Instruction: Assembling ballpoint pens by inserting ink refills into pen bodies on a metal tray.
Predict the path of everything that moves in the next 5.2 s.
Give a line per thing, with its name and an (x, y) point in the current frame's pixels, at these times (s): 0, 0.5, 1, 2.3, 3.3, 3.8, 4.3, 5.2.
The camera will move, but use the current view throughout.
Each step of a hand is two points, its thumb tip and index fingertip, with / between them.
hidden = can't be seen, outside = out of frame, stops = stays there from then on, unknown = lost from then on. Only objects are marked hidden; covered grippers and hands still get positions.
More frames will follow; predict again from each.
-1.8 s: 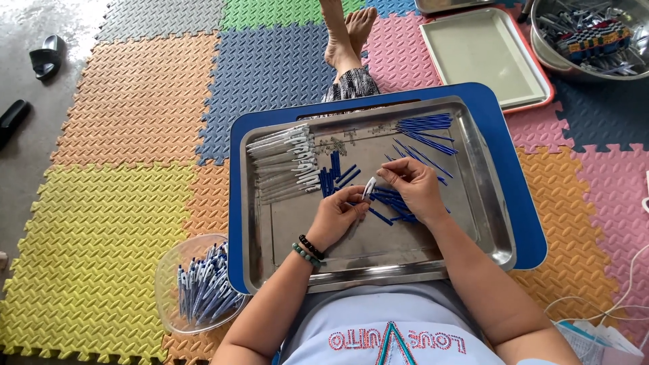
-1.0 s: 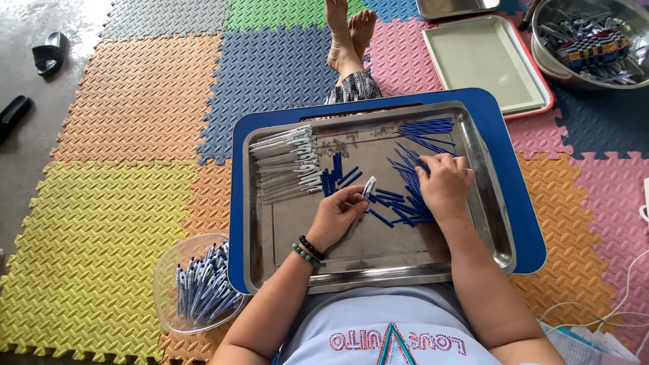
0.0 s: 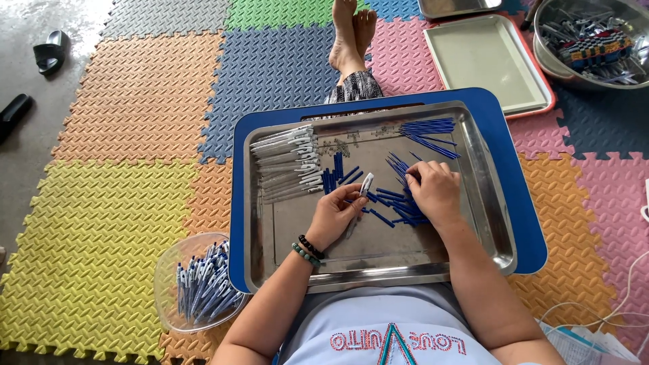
white and clear pen barrel: (362, 195) (362, 196) (367, 201) (337, 183) (351, 192) (359, 201) (360, 202) (364, 198)
thin blue ink refill: (414, 177) (401, 170) (399, 171) hidden hidden hidden hidden hidden
left hand: (364, 202)/(364, 186) (363, 203)/(363, 188) (365, 209)/(367, 197) (338, 184)/(342, 174) (354, 193)/(355, 184) (362, 201)/(365, 191) (364, 204)/(364, 192) (363, 207)/(365, 197)
right hand: (408, 177)/(410, 174) (397, 170)/(392, 169) (387, 178)/(386, 179) (360, 215)/(363, 210) (384, 176)/(380, 171) (388, 170)/(384, 166) (388, 172)/(384, 155) (389, 167)/(390, 164)

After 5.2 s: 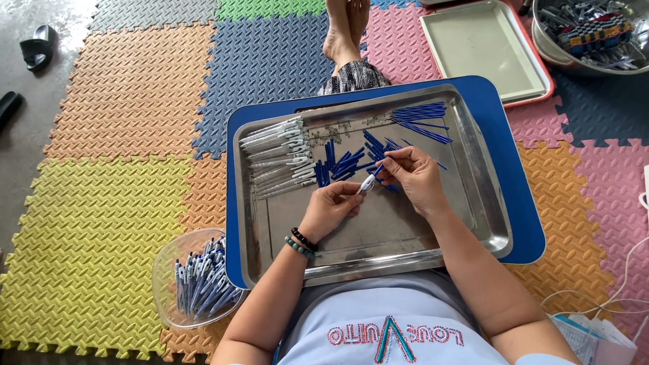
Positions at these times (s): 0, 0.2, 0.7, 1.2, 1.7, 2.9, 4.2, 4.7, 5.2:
white and clear pen barrel: hidden hidden hidden hidden hidden hidden (359, 184) (346, 181) (350, 182)
left hand: (360, 199)/(362, 189) (358, 198)/(361, 188) (355, 196)/(359, 187) (355, 195)/(358, 188) (355, 195)/(359, 189) (195, 264)/(186, 252) (360, 196)/(358, 187) (348, 191)/(347, 184) (351, 197)/(351, 189)
right hand: (385, 158)/(387, 156) (382, 161)/(384, 158) (383, 160)/(384, 159) (379, 164)/(378, 167) (378, 168)/(376, 170) (383, 163)/(378, 161) (337, 137)/(340, 134) (365, 144)/(367, 139) (375, 162)/(371, 158)

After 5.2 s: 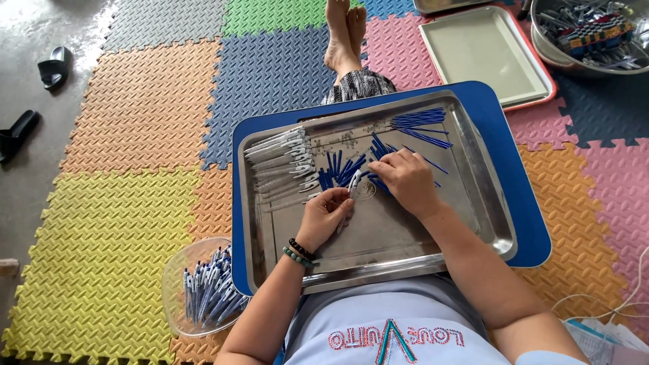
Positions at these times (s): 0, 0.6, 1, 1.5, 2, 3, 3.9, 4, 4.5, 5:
white and clear pen barrel: (351, 189) (354, 192) (346, 189) (348, 188) (346, 188) (359, 198) (320, 184) (320, 184) (343, 189) (348, 192)
thin blue ink refill: (428, 161) (428, 161) (421, 156) (426, 144) (401, 151) (385, 155) hidden hidden hidden hidden
left hand: (352, 203)/(352, 195) (353, 205)/(352, 197) (350, 202)/(348, 191) (349, 202)/(348, 192) (349, 202)/(348, 191) (359, 211)/(357, 199) (320, 188)/(318, 178) (321, 187)/(319, 177) (345, 200)/(343, 188) (347, 203)/(347, 192)
right hand: (375, 169)/(371, 165) (371, 175)/(363, 172) (421, 150)/(423, 147) (416, 147)/(419, 141) (395, 155)/(389, 144) (379, 163)/(381, 144) (340, 207)/(334, 206) (340, 209)/(330, 207) (370, 166)/(368, 165) (369, 167)/(367, 164)

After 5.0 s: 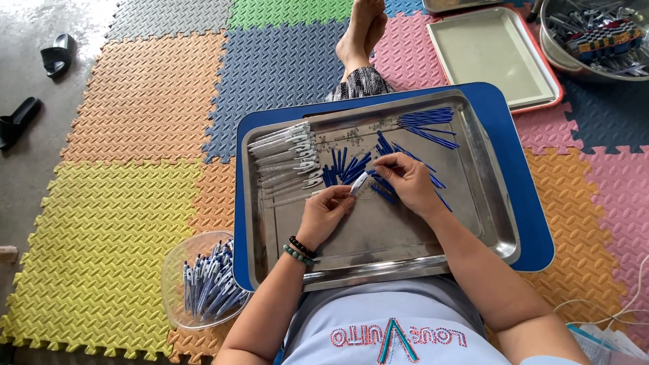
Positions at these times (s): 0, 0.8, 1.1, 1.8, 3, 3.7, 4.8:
white and clear pen barrel: (354, 190) (358, 192) (358, 192) (359, 190) (360, 190) (337, 181) hidden
left hand: (352, 201)/(353, 190) (355, 202)/(355, 192) (353, 202)/(354, 192) (353, 201)/(355, 190) (353, 201)/(354, 192) (333, 198)/(336, 182) (288, 205)/(291, 195)
right hand: (376, 165)/(374, 162) (382, 159)/(378, 160) (383, 160)/(378, 160) (385, 160)/(378, 160) (374, 171)/(370, 180) (377, 160)/(372, 166) (369, 145)/(373, 144)

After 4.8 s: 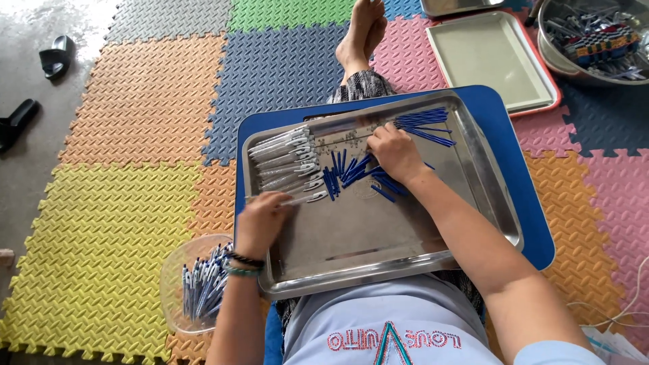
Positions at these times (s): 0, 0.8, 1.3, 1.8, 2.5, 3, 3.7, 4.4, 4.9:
white and clear pen barrel: (302, 200) (367, 179) (370, 194) (367, 194) (362, 195) (359, 194) (354, 195) (360, 203) (361, 208)
thin blue ink refill: hidden hidden hidden hidden hidden (418, 161) (399, 163) (393, 163) (372, 188)
left hand: (288, 207)/(292, 198) (365, 194)/(367, 176) (367, 210)/(369, 191) (366, 208)/(367, 191) (361, 203)/(364, 185) (359, 202)/(361, 185) (353, 207)/(352, 178) (361, 216)/(362, 185) (360, 220)/(367, 192)
right hand: (369, 148)/(374, 147) (380, 151)/(382, 142) (374, 168)/(375, 159) (373, 169)/(373, 165) (413, 162)/(416, 155) (414, 159)/(414, 158) (392, 162)/(388, 160) (390, 164)/(386, 165) (378, 180)/(367, 180)

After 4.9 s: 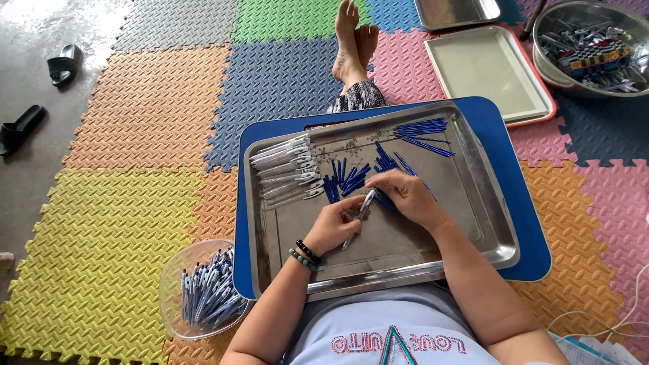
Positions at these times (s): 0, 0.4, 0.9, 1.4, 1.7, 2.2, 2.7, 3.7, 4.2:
white and clear pen barrel: (361, 213) (355, 202) (355, 209) (360, 212) (367, 214) (367, 211) (366, 210) (365, 209) (369, 200)
left hand: (360, 225)/(367, 197) (355, 215)/(350, 172) (360, 221)/(352, 183) (361, 223)/(360, 186) (369, 226)/(371, 194) (368, 223)/(369, 196) (366, 220)/(370, 199) (365, 217)/(370, 200) (363, 214)/(368, 204)
right hand: (377, 186)/(367, 186) (385, 183)/(380, 179) (383, 178)/(381, 171) (384, 178)/(386, 151) (376, 181)/(379, 155) (368, 185)/(372, 160) (373, 181)/(378, 162) (376, 175)/(375, 176) (387, 165)/(384, 172)

